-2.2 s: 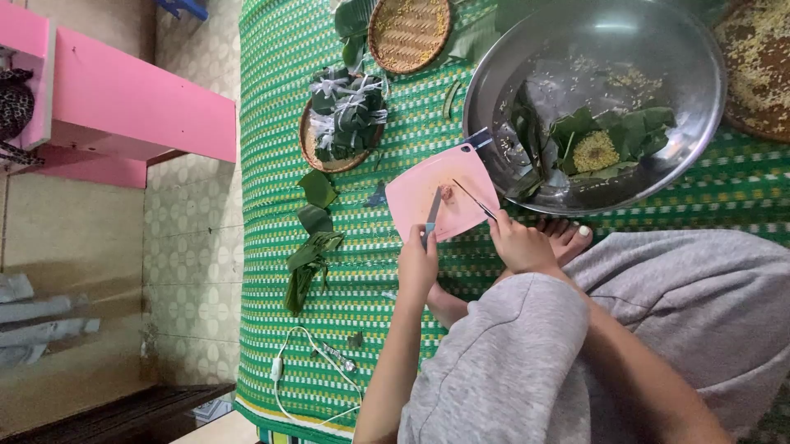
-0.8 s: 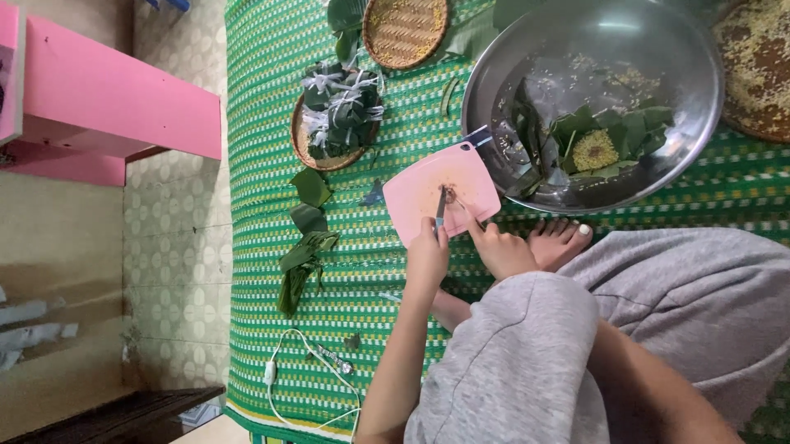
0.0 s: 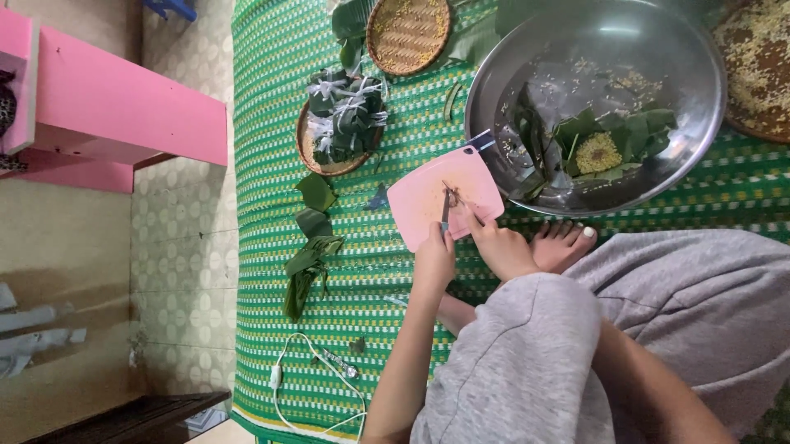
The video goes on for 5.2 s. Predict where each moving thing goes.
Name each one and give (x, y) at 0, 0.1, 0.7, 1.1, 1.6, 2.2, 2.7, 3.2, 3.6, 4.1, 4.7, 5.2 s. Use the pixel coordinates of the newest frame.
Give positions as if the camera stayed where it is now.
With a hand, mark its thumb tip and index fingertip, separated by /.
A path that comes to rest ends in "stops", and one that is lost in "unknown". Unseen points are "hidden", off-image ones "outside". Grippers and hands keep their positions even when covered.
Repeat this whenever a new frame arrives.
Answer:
knife with black handle: (472, 212) (476, 217) (483, 215) (489, 212) (476, 225) (473, 212) (478, 215) (473, 212) (475, 213) (483, 215) (480, 207) (475, 211)
left hand: (447, 233)/(444, 231) (446, 232)/(443, 231) (447, 231)/(443, 229) (441, 239)/(438, 236) (443, 227)/(438, 221) (441, 242)/(440, 235) (439, 237)/(435, 231) (444, 243)/(444, 241) (449, 243)/(445, 243) stops
right hand: (490, 231)/(468, 208) (502, 240)/(478, 215) (509, 243)/(487, 216) (508, 241)/(496, 218) (495, 246)/(485, 230) (488, 234)/(478, 219) (495, 236)/(478, 215) (493, 231)/(468, 209) (502, 235)/(473, 209) (501, 240)/(483, 213) (497, 235)/(479, 208) (496, 234)/(472, 207)

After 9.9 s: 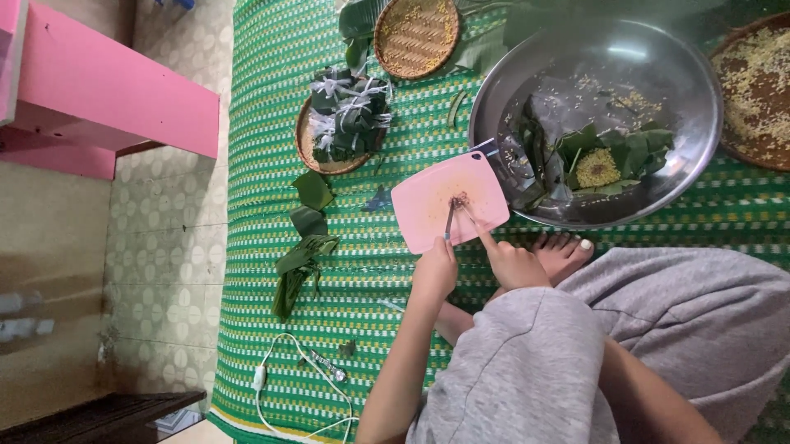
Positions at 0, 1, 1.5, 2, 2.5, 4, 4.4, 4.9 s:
knife with black handle: (479, 227) (469, 213) (481, 225) (478, 228) (475, 222) (471, 217) (475, 221) (475, 225)
right hand: (500, 253)/(480, 225) (484, 235)/(464, 207) (507, 256)/(483, 229) (510, 254)/(480, 229) (498, 249)/(476, 222) (490, 241)/(472, 216) (497, 252)/(478, 221) (492, 254)/(476, 225)

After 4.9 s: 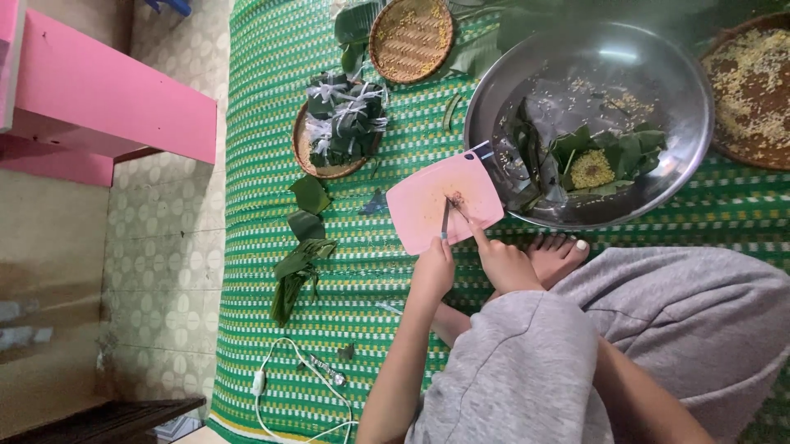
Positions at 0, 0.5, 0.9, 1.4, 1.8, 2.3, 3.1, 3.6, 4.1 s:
right hand: (489, 253)/(474, 225) (492, 248)/(475, 221) (501, 254)/(478, 225) (500, 252)/(473, 221) (488, 237)/(467, 214) (482, 236)/(463, 210) (490, 244)/(469, 215) stops

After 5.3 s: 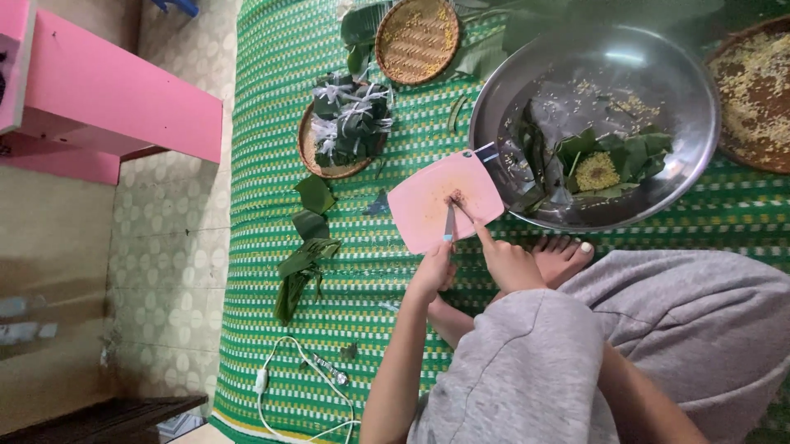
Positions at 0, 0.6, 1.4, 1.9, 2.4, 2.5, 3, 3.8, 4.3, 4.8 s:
right hand: (493, 250)/(478, 223) (500, 255)/(484, 225) (482, 240)/(471, 218) stops

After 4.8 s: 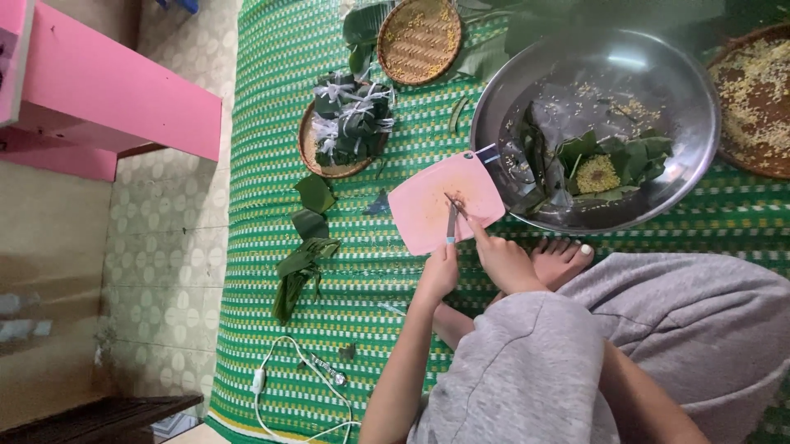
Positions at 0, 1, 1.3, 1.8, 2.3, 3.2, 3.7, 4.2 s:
small knife with light blue handle: (451, 233) (449, 233) (450, 231) (451, 230) (450, 233) (449, 231) (435, 228) (440, 231)
knife with black handle: (470, 220) (468, 220) (477, 226) (476, 226) (475, 227) (476, 217) (488, 223) (489, 219)
left hand: (453, 242)/(458, 259) (453, 241)/(456, 253) (452, 242)/(456, 250) (452, 242)/(454, 248) (449, 245)/(449, 247) (451, 247)/(452, 246) (438, 244)/(445, 249) (442, 248)/(450, 261)
right hand: (484, 244)/(472, 219) (487, 246)/(471, 219) (497, 254)/(479, 226) (494, 255)/(476, 226) (489, 254)/(477, 224) (479, 232)/(476, 224) (505, 247)/(498, 231) (504, 244)/(496, 226)

